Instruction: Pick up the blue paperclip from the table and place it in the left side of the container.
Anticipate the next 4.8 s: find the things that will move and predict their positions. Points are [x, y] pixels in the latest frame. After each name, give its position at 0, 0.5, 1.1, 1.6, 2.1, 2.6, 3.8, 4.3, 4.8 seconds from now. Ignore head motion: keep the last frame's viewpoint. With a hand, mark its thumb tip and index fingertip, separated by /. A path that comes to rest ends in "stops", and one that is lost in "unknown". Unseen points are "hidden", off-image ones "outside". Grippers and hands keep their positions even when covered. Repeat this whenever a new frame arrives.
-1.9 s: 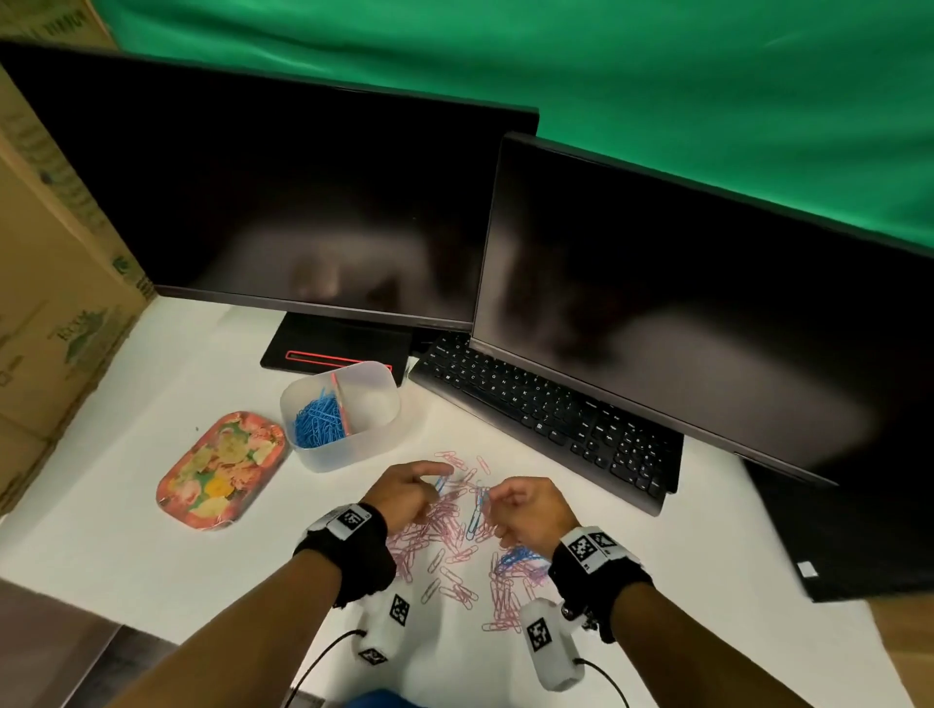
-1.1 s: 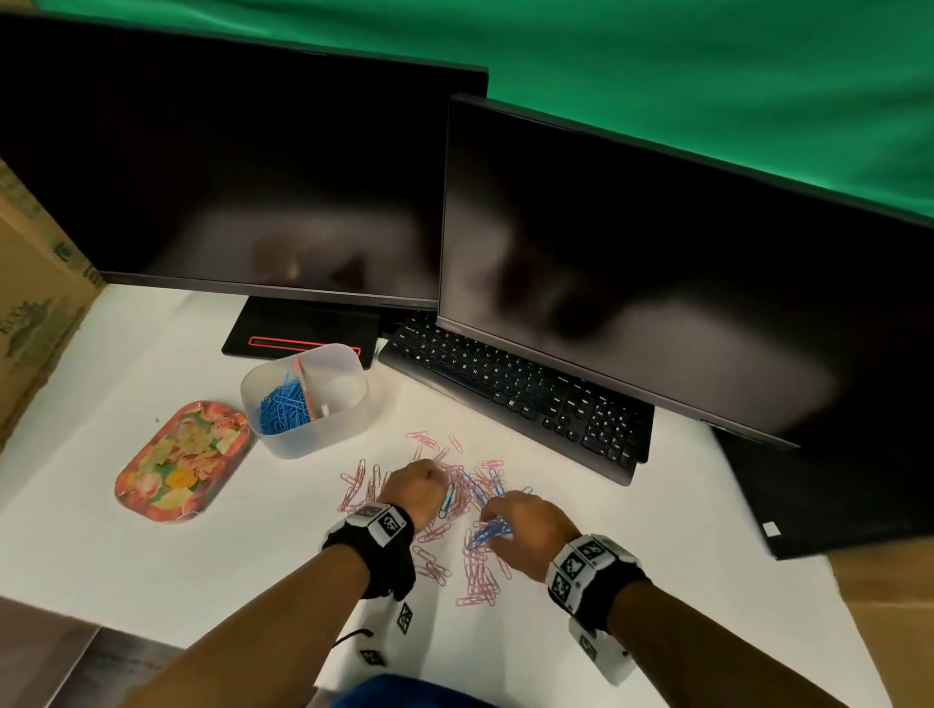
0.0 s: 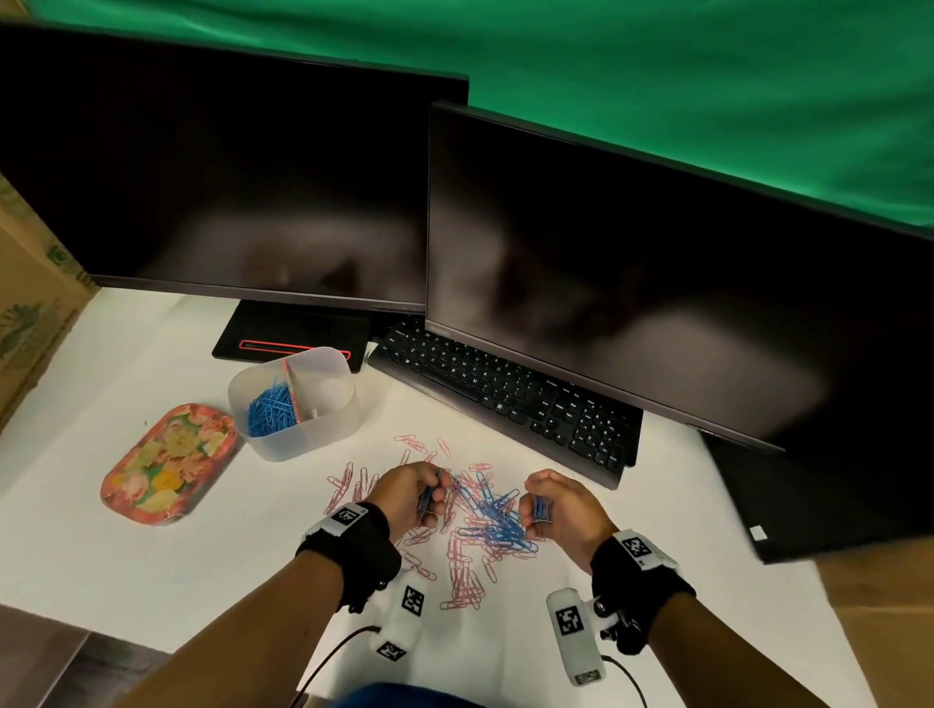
small bunch of blue paperclips: [425, 501] hidden hidden [461, 488] [298, 431] hidden hidden hidden hidden
small bunch of blue paperclips: [539, 508] [518, 533] [534, 510] [511, 498] [340, 411] hidden hidden hidden hidden
left hand: [434, 482]/[447, 487] [477, 523]/[472, 520] [456, 508]/[462, 512] [456, 494]/[462, 490] [303, 415]/[312, 413] [227, 371]/[239, 378] [423, 490]/[443, 477] [439, 480]/[455, 466] [434, 486]/[439, 484]
right hand: [526, 487]/[529, 490] [506, 535]/[515, 518] [511, 513]/[511, 512] [500, 500]/[511, 512] [334, 411]/[345, 419] [272, 379]/[276, 377] [512, 501]/[504, 495] [525, 491]/[514, 485] [512, 492]/[498, 493]

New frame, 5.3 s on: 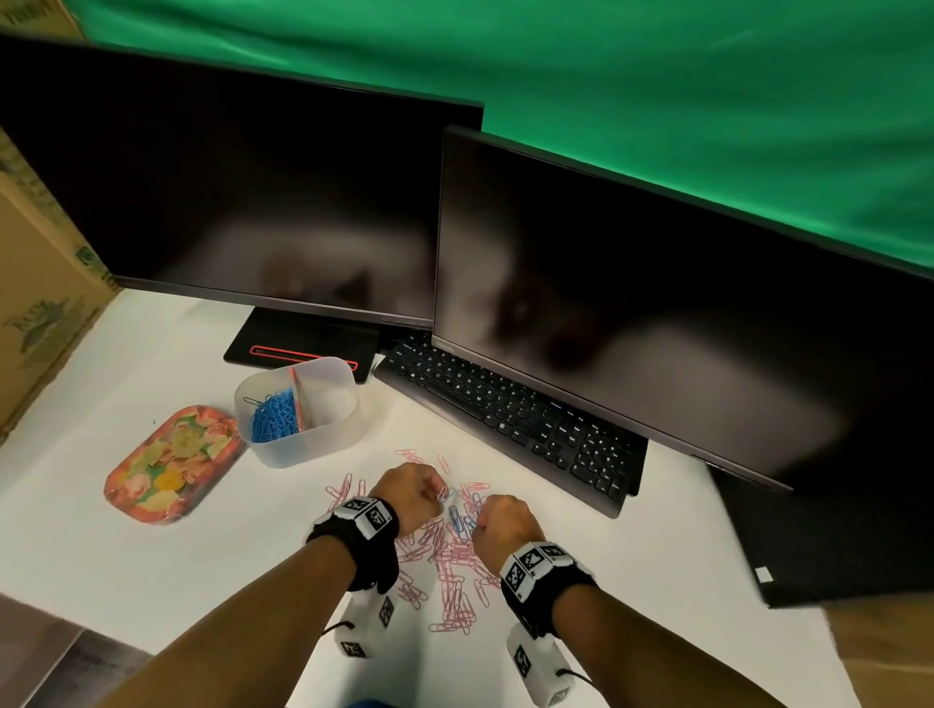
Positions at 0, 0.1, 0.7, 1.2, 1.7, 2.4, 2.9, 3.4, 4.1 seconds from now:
small bunch of blue paperclips: hidden hidden [508, 502] hidden hidden hidden [551, 523] [520, 536] hidden
left hand: [437, 507]/[444, 497] [435, 505]/[442, 498] [439, 483]/[438, 471] [453, 513]/[465, 509] [443, 514]/[444, 513] [432, 484]/[439, 495] [483, 535]/[491, 530] [460, 522]/[468, 524] [465, 532]/[471, 526]
right hand: [483, 524]/[487, 516] [480, 525]/[483, 519] [502, 510]/[497, 485] [501, 500]/[498, 512] [483, 510]/[494, 505] [487, 502]/[488, 509] [545, 522]/[537, 511] [521, 533]/[523, 520] [517, 533]/[523, 525]

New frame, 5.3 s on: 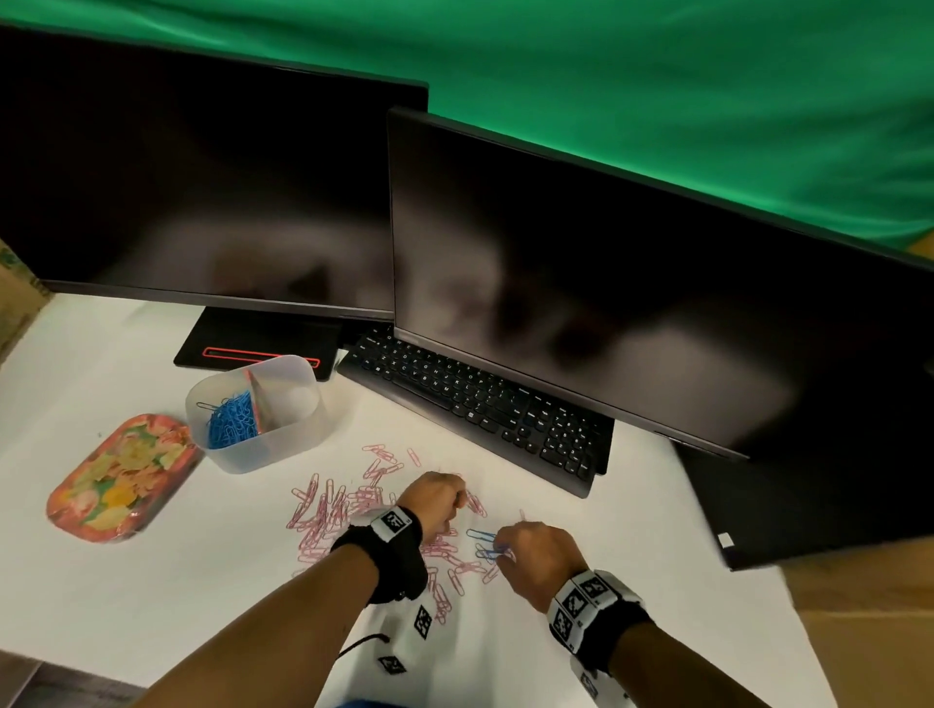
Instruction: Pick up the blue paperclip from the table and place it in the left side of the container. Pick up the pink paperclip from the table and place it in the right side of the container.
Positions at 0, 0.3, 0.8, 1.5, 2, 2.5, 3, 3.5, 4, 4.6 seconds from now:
small bunch of blue paperclips: hidden hidden [426, 471] [203, 421] hidden hidden hidden hidden hidden hidden
small bunch of blue paperclips: [492, 552] [505, 554] [493, 491] [233, 403] hidden hidden hidden hidden hidden hidden
left hand: [461, 488]/[460, 504] [475, 525]/[481, 519] [440, 486]/[444, 489] [211, 398]/[220, 395] [185, 365]/[202, 369] [292, 466]/[307, 450] [393, 495]/[401, 442] [343, 501]/[341, 446] [337, 564]/[371, 500] [360, 579]/[369, 502]
right hand: [500, 548]/[495, 541] [511, 549]/[504, 549] [492, 491]/[497, 505] [239, 404]/[237, 419] [239, 381]/[244, 379] [409, 500]/[426, 463] [472, 527]/[507, 487] [409, 526]/[428, 476] [386, 542]/[373, 496] [426, 579]/[440, 509]

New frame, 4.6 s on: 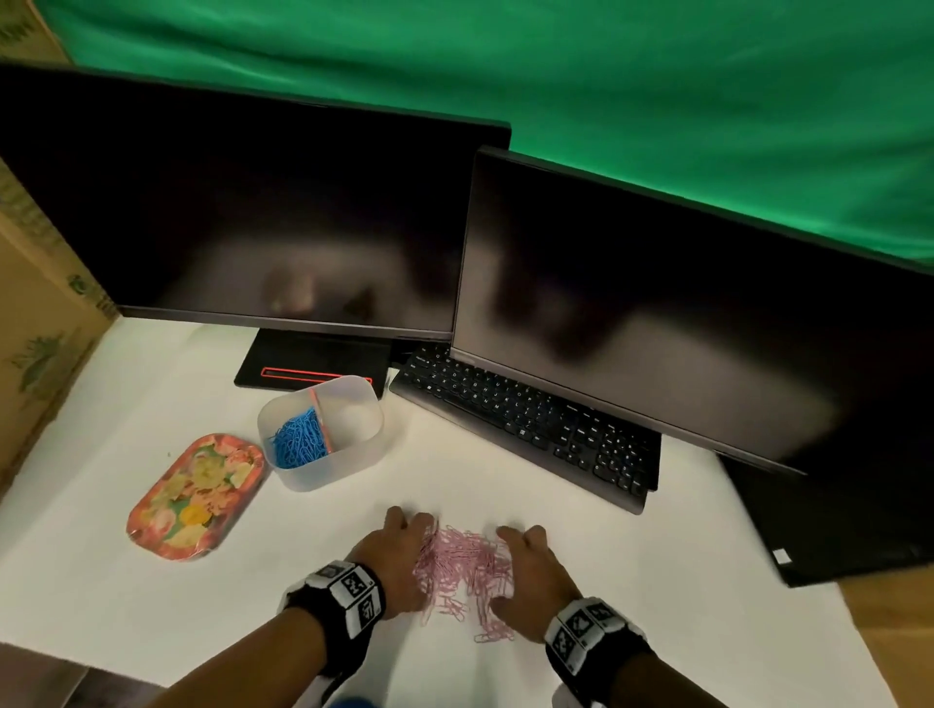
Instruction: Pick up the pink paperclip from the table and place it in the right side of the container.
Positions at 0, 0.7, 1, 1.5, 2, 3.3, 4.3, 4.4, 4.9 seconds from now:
handful of pink paperclips: hidden [455, 535] [434, 504] [393, 458] [355, 421] [354, 421] [354, 421] [354, 421] hidden
small bunch of pink paperclips: hidden hidden hidden hidden hidden [460, 538] [413, 445] [384, 411] hidden
left hand: [429, 596]/[431, 519] [437, 547]/[444, 516] [424, 464]/[459, 489] [381, 438]/[408, 436] [344, 374]/[351, 383] [430, 502]/[440, 500] [356, 451]/[363, 454] [356, 500]/[368, 495] [373, 576]/[380, 565]
right hand: [493, 596]/[500, 526] [479, 537]/[472, 536] [440, 516]/[422, 501] [415, 464]/[401, 438] [483, 521]/[471, 497] [475, 541]/[456, 523] [417, 455]/[401, 456] [387, 422]/[373, 422] [407, 474]/[399, 445]

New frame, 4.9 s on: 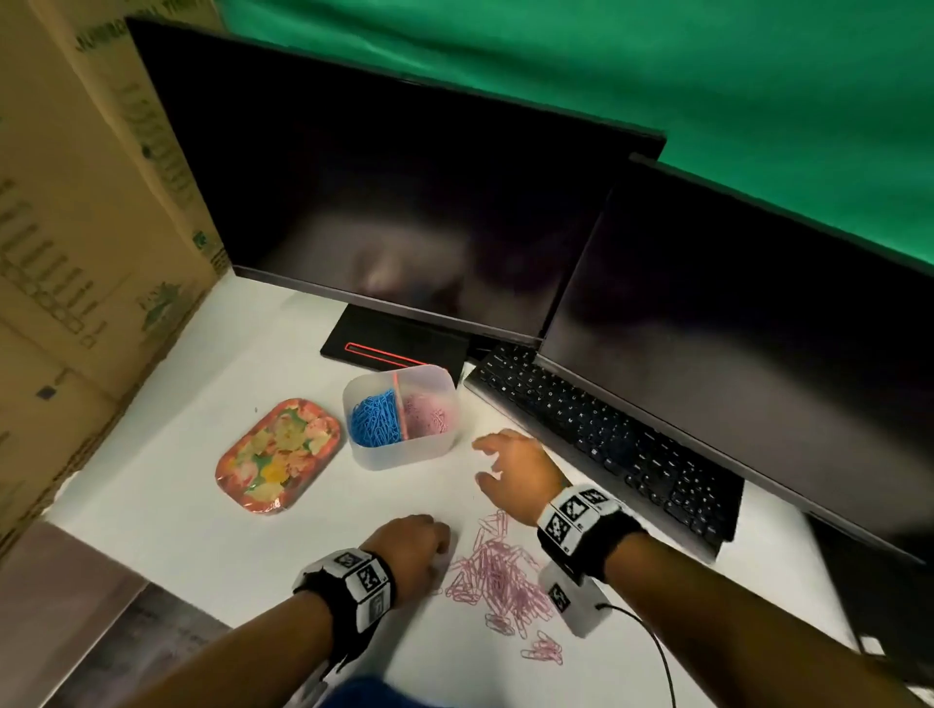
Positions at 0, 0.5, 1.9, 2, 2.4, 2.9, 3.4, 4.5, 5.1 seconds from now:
small bunch of pink paperclips: hidden hidden [545, 534] [528, 504] [438, 381] hidden hidden hidden hidden
small bunch of pink paperclips: hidden hidden hidden hidden hidden hidden hidden [556, 556] [481, 434]
left hand: [431, 566]/[438, 557] [505, 637]/[509, 520] [436, 398]/[447, 399] [427, 399]/[438, 391] [422, 482]/[430, 467] [483, 631]/[504, 539] [459, 581]/[477, 565] [446, 420]/[455, 417] [425, 425]/[435, 422]
right hand: [480, 474]/[473, 443] [535, 678]/[527, 602] [550, 540]/[532, 520] [533, 511]/[518, 493] [450, 393]/[430, 386] [514, 488]/[505, 460] [520, 622]/[536, 583] [566, 564]/[552, 563] [499, 441]/[479, 442]

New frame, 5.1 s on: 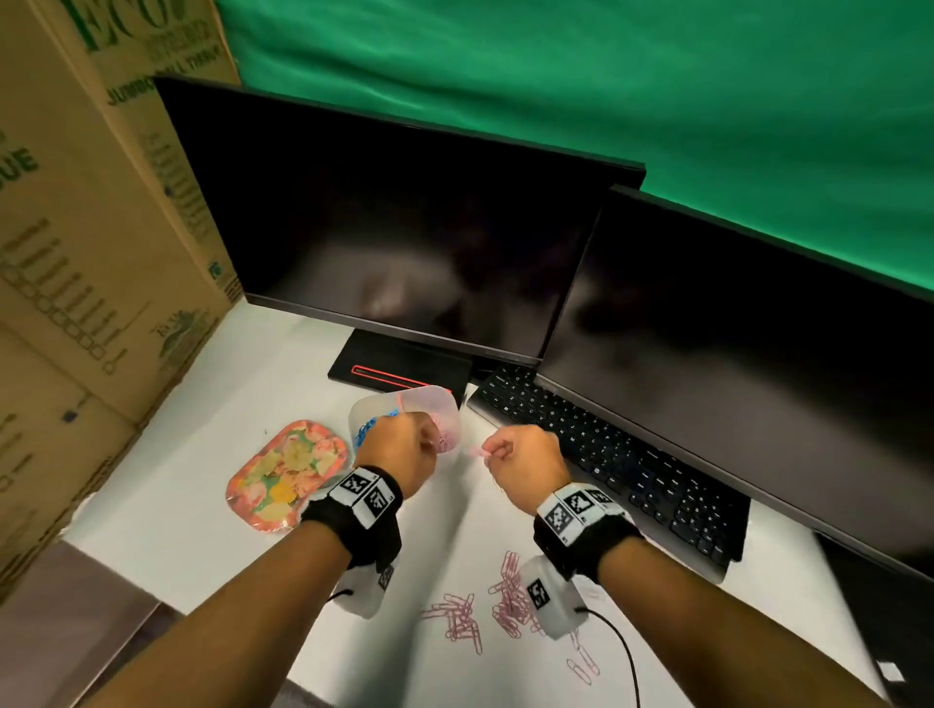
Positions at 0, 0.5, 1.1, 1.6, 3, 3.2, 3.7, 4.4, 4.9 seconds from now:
small bunch of pink paperclips: [480, 453] [442, 403] hidden hidden hidden hidden hidden hidden hidden
small bunch of pink paperclips: hidden hidden hidden hidden [504, 573] [470, 496] [438, 427] hidden hidden
small bunch of pink paperclips: hidden hidden hidden hidden [573, 610] [576, 597] [491, 466] [452, 403] hidden
left hand: [426, 445]/[436, 442] [416, 629]/[420, 588] [482, 609]/[485, 583] [495, 629]/[501, 567] [499, 568]/[506, 566] [473, 500]/[474, 494] [439, 421]/[438, 407] [433, 552]/[450, 542] [502, 639]/[530, 601]
right hand: [498, 459]/[478, 461] [447, 415]/[433, 405] [545, 607]/[499, 563] [609, 635]/[597, 555] [575, 606]/[565, 605] [575, 595]/[561, 596] [486, 467]/[480, 472] [458, 416]/[444, 416] [572, 656]/[539, 581]

